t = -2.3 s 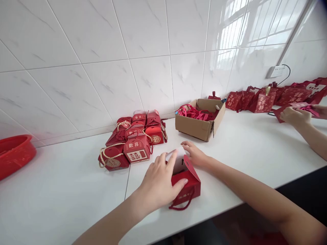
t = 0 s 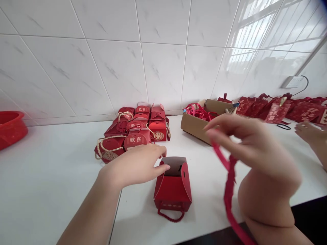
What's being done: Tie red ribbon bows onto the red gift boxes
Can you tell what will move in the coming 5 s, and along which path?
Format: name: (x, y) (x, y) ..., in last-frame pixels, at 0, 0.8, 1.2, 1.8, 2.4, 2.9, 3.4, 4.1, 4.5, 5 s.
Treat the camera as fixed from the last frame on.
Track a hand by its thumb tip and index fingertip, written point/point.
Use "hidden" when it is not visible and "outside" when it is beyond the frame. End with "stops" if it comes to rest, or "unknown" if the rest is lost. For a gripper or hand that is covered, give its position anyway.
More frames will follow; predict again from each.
red gift box with red cord handle: (173, 187) (185, 188) (190, 193) (186, 193) (177, 187) (172, 182) (165, 203) (165, 203) (165, 203) (159, 185)
red satin ribbon: (230, 180) (206, 205) (209, 209) (212, 203) (195, 174) (205, 134) (215, 148) (209, 129) (199, 191) (199, 187)
left hand: (168, 164)/(163, 164) (167, 169)/(174, 160) (179, 200)/(180, 180) (161, 191)/(162, 182) (172, 188)/(171, 179) (177, 178)/(166, 181) (206, 157)/(205, 166) (177, 159)/(164, 178) (180, 167)/(164, 182) (163, 168)/(162, 166)
right hand: (206, 136)/(201, 140) (198, 166)/(195, 166) (203, 166)/(195, 172) (192, 180)/(196, 171) (215, 147)/(199, 145) (238, 115)/(235, 98) (234, 111)/(217, 130) (232, 118)/(224, 102) (189, 174)/(191, 174) (187, 159)/(203, 161)

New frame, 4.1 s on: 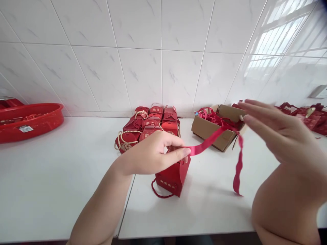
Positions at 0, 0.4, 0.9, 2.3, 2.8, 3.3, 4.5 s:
red satin ribbon: (222, 129) (208, 182) (208, 183) (203, 188) (198, 200) (193, 170) (192, 181)
left hand: (191, 151)/(179, 166) (192, 159)/(177, 170) (174, 162)/(173, 160) (177, 161)/(171, 167) (181, 144)/(179, 150) (164, 160)/(156, 157) (160, 151)/(155, 156)
right hand: (245, 121)/(238, 107) (200, 166)/(201, 169) (198, 156)/(213, 161) (189, 163)/(201, 167) (184, 156)/(181, 153) (224, 135)/(220, 140) (169, 154)/(176, 160)

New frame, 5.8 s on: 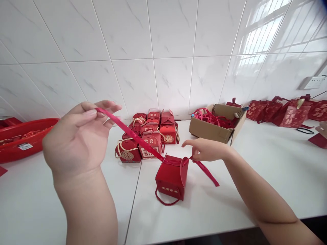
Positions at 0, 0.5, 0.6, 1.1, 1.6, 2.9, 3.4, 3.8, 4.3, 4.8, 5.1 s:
red gift box with red cord handle: (172, 177) (172, 177) (172, 177) (172, 181) (172, 183) (174, 182) (181, 186) stops
red satin ribbon: (151, 150) (173, 164) (174, 164) (171, 167) (171, 166) (172, 169) (179, 173) (175, 174) stops
left hand: (97, 112)/(99, 114) (126, 118)/(129, 124) (131, 119)/(136, 125) (144, 117)/(141, 100) (155, 111)/(144, 102) (163, 109)/(156, 110) (155, 108)/(149, 105) (155, 106)/(154, 107) (156, 106)/(155, 106) (157, 107)/(155, 106) (154, 106)/(150, 103)
right hand: (195, 158)/(182, 148) (206, 148)/(198, 144) (208, 141)/(201, 139) (204, 121)/(203, 129) (194, 107)/(191, 121) (180, 115)/(174, 121) (193, 108)/(188, 112) (197, 107)/(192, 112) (200, 106)/(194, 110) (201, 104)/(195, 111) (205, 105)/(195, 110)

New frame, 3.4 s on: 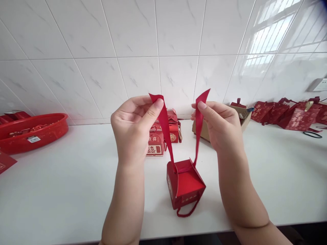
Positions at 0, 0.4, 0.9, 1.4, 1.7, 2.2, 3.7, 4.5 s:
red satin ribbon: (184, 168) (181, 169) (181, 169) (181, 169) (181, 168) (179, 165) (182, 132) (182, 132)
left hand: (164, 103)/(157, 100) (164, 102)/(162, 102) (164, 101)/(163, 102) (166, 103)/(163, 102) (162, 101)/(158, 99) (159, 101)/(157, 100) (190, 120)/(180, 101) (190, 118)/(180, 123)
right hand: (201, 105)/(195, 109) (205, 104)/(199, 109) (208, 103)/(201, 107) (209, 102)/(202, 109) (213, 102)/(202, 108) (211, 101)/(202, 108) (189, 119)/(180, 128) (186, 126)/(182, 134)

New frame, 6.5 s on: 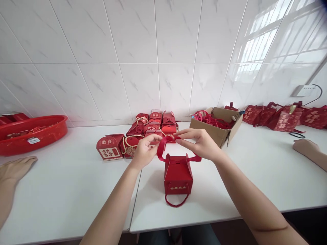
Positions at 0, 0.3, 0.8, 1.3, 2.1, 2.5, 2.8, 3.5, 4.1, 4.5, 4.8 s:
red satin ribbon: (171, 141) (179, 140) (178, 154) (177, 165) (176, 164) (184, 167) (188, 166) (189, 157) (187, 157) (184, 156) (181, 161)
left hand: (165, 143)/(165, 141) (151, 137)/(151, 136) (131, 153)/(131, 153) (124, 176)/(123, 178) (121, 170)/(126, 160) (178, 169)/(176, 166) (180, 170)/(177, 167) (188, 161)/(188, 160) (181, 154)/(184, 156) (177, 154)/(180, 152) (180, 153)/(179, 150)
right hand: (178, 142)/(173, 143) (200, 140)/(195, 141) (216, 151)/(211, 153) (225, 174)/(232, 181) (220, 169)/(221, 152) (189, 174)/(194, 173) (195, 168)/(188, 164) (196, 154)/(191, 149) (192, 154)/(197, 164) (193, 158)/(193, 163) (183, 162)/(179, 162)

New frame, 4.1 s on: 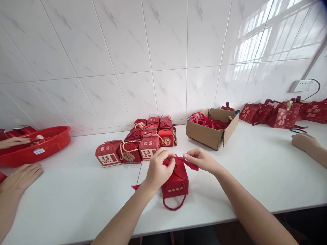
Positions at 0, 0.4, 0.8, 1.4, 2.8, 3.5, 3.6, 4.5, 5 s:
red gift box with red cord handle: (175, 179) (175, 179) (175, 179) (172, 186) (173, 189) (172, 190) (172, 191) (174, 188) (173, 187)
red satin ribbon: (181, 160) (178, 159) (175, 164) (178, 172) (172, 160) (171, 164) (171, 164) (174, 165) (174, 163)
left hand: (172, 157)/(176, 159) (169, 157)/(173, 155) (171, 156)/(171, 153) (164, 166)/(156, 176) (171, 163)/(170, 162) (172, 172)/(168, 163) (172, 172)/(167, 163) (167, 169)/(170, 163) (170, 173)/(170, 168)
right hand: (183, 156)/(190, 167) (184, 160)/(186, 165) (174, 164)/(172, 165) (178, 173)/(177, 176) (170, 168)/(170, 173) (171, 170)/(174, 164) (170, 170)/(172, 163) (173, 168)/(172, 171) (173, 165)/(172, 170)

